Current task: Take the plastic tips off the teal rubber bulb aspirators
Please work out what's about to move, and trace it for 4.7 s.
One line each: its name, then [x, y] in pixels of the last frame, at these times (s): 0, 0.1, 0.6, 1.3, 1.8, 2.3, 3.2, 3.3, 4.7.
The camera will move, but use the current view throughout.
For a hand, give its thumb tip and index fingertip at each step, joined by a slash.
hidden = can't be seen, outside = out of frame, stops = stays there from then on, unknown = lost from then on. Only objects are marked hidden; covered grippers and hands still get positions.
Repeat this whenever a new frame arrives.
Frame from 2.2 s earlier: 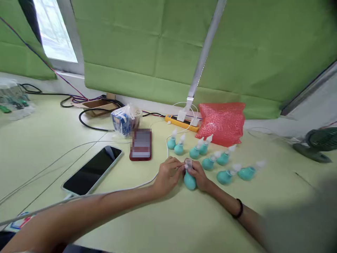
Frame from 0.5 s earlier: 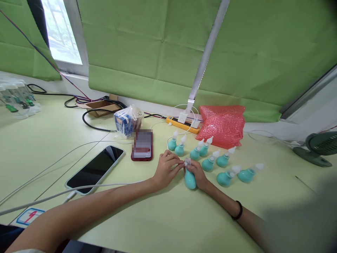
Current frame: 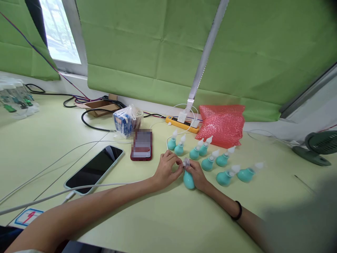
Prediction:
teal rubber bulb: [189, 181] [189, 181] [189, 179] [190, 176] [189, 176] [188, 180] [184, 181] [183, 181] [192, 168]
left hand: [181, 164]/[182, 167] [181, 165]/[182, 167] [184, 165]/[185, 160] [180, 167]/[180, 167] [177, 167]/[180, 167] [180, 159]/[179, 163] [184, 168]/[175, 177] [184, 168]/[174, 177] [179, 168]/[182, 163]
right hand: [185, 166]/[188, 171] [186, 165]/[189, 170] [186, 164]/[188, 168] [188, 161]/[191, 167] [188, 162]/[189, 168] [182, 169]/[188, 173] [180, 179]/[180, 182] [180, 180]/[181, 183] [189, 159]/[187, 160]

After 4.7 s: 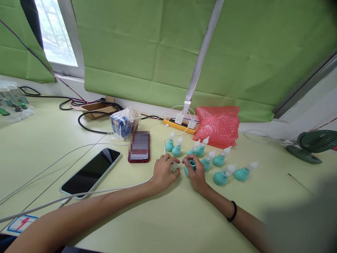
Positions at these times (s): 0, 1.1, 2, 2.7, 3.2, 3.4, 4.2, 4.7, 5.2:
teal rubber bulb: [205, 164] [205, 164] [205, 164] [214, 150] [167, 209] [165, 211] [164, 191] [181, 196] [178, 204]
white pointed plastic tip: [212, 154] [212, 154] [212, 154] [239, 145] [184, 193] [181, 188] [170, 173] [176, 175] [176, 175]
clear plastic connector: [209, 158] [209, 158] [209, 158] [226, 148] [177, 198] [175, 193] [168, 179] [171, 183] [168, 196]
left hand: [176, 169]/[180, 164] [175, 167]/[178, 162] [175, 173]/[181, 175] [176, 223]/[181, 218] [181, 197]/[180, 198] [183, 198]/[182, 201] [168, 178]/[164, 178] [174, 189]/[166, 181] [173, 186]/[161, 203]
right hand: [186, 160]/[184, 162] [187, 161]/[185, 162] [212, 157]/[211, 149] [229, 150]/[232, 149] [185, 183]/[187, 199] [180, 172]/[181, 189] [172, 191]/[173, 181] [175, 194]/[172, 186] [173, 206]/[170, 204]

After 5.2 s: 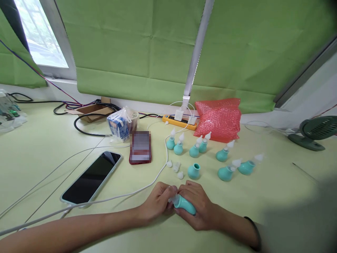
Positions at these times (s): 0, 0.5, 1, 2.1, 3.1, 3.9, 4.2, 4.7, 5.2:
teal rubber bulb: [185, 205] [217, 154] [203, 166] stops
clear plastic connector: [173, 198] [175, 184] [175, 178] [181, 180] [182, 179] [182, 183] [181, 193] [193, 157] [191, 159]
left hand: [178, 187]/[167, 205] [182, 185]/[178, 193] [178, 180]/[179, 171] [173, 182]/[179, 180] [174, 181]/[177, 180] [174, 179]/[174, 183] [173, 177]/[174, 180] [170, 177]/[171, 179] [170, 180]/[173, 180]
right hand: [180, 208]/[176, 205] [210, 156]/[208, 151] [205, 163]/[203, 162] [181, 185]/[182, 185] [182, 182]/[183, 184] [184, 184]/[184, 183] [183, 193]/[182, 191] [197, 155]/[193, 152] [191, 159]/[188, 157]

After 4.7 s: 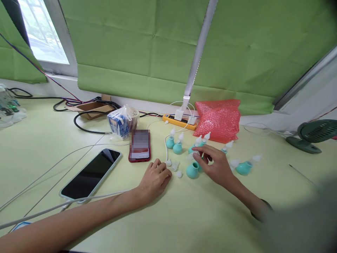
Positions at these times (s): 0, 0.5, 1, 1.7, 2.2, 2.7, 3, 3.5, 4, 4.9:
teal rubber bulb: [192, 150] [192, 150] [193, 151] [204, 150] [183, 194] [188, 202] [191, 201] [188, 187] stops
white pointed plastic tip: [199, 140] [199, 140] [199, 140] [228, 137] [198, 158] [173, 177] [171, 171] hidden hidden hidden
clear plastic connector: [192, 155] [190, 158] [186, 162] stops
clear plastic connector: [197, 145] [197, 145] [204, 144] [216, 144] [176, 189] [178, 193] [179, 195] [175, 180] [176, 178] [177, 178]
left hand: [169, 175]/[170, 178] [168, 178]/[172, 179] [170, 181]/[175, 181] [173, 185]/[178, 183] [176, 184]/[166, 193] [172, 170]/[168, 186] [167, 176]/[172, 170] [173, 184]/[178, 175] [173, 177]/[178, 175] [173, 177]/[174, 179]
right hand: [195, 154]/[192, 152] [189, 158]/[186, 157] [197, 150]/[195, 144] [208, 150]/[212, 140] [183, 201]/[169, 200] [186, 207]/[172, 197] [185, 204]/[180, 194] [179, 185]/[178, 177] stops

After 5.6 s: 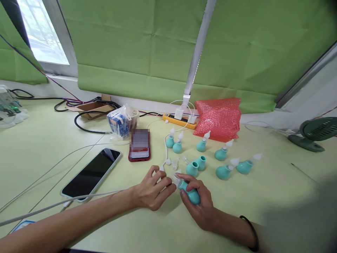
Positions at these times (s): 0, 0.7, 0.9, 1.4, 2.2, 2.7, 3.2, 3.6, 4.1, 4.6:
teal rubber bulb: [191, 193] [190, 193] [187, 194] [183, 200] [183, 209] [198, 170] [207, 147] [200, 145] [187, 157] [180, 163]
clear plastic connector: [176, 181] [174, 181] [172, 185] [167, 195] [172, 187] [175, 181] [173, 177] [176, 178] [181, 178] [181, 178]
left hand: [169, 187]/[174, 187] [167, 172]/[173, 170] [169, 179]/[171, 181] [176, 196]/[168, 199] [174, 178]/[166, 192] [169, 185]/[176, 178] [167, 184]/[176, 185] [164, 186]/[175, 186] [167, 186]/[177, 189] [172, 191]/[178, 190]
right hand: [184, 192]/[187, 193] [181, 191]/[185, 186] [179, 195]/[180, 190] [174, 202]/[172, 196] [178, 214]/[174, 202] [193, 172]/[192, 163] [207, 145]/[207, 139] [204, 146]/[205, 143] [192, 156]/[192, 154] [187, 160]/[187, 159]

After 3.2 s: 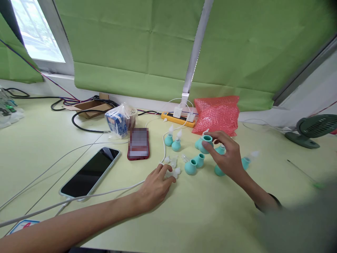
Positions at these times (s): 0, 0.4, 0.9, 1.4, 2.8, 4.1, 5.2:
teal rubber bulb: [205, 145] [198, 143] [185, 155] [179, 160] [181, 158] stops
teal rubber bulb: [199, 144] [199, 144] [199, 144] [199, 144] [199, 144] [184, 164] hidden
white pointed plastic tip: [205, 133] [205, 133] [205, 133] [205, 133] [205, 133] [207, 162] [180, 170]
clear plastic connector: [172, 175] [174, 176] [180, 176] [180, 176] [180, 176] [180, 176] hidden
clear plastic connector: [203, 138] [203, 138] [203, 138] [203, 138] [203, 138] [197, 162] [175, 200]
left hand: [166, 182]/[174, 182] [163, 184]/[174, 184] [166, 184]/[175, 187] [171, 189]/[177, 187] [171, 190]/[178, 185] [171, 196]/[175, 177] [173, 206]/[180, 200]
right hand: [205, 142]/[205, 137] [202, 144]/[204, 141] [190, 154]/[191, 152] [186, 158]/[186, 157] [206, 144]/[205, 130] [206, 165]/[205, 167] [183, 167]/[181, 173]

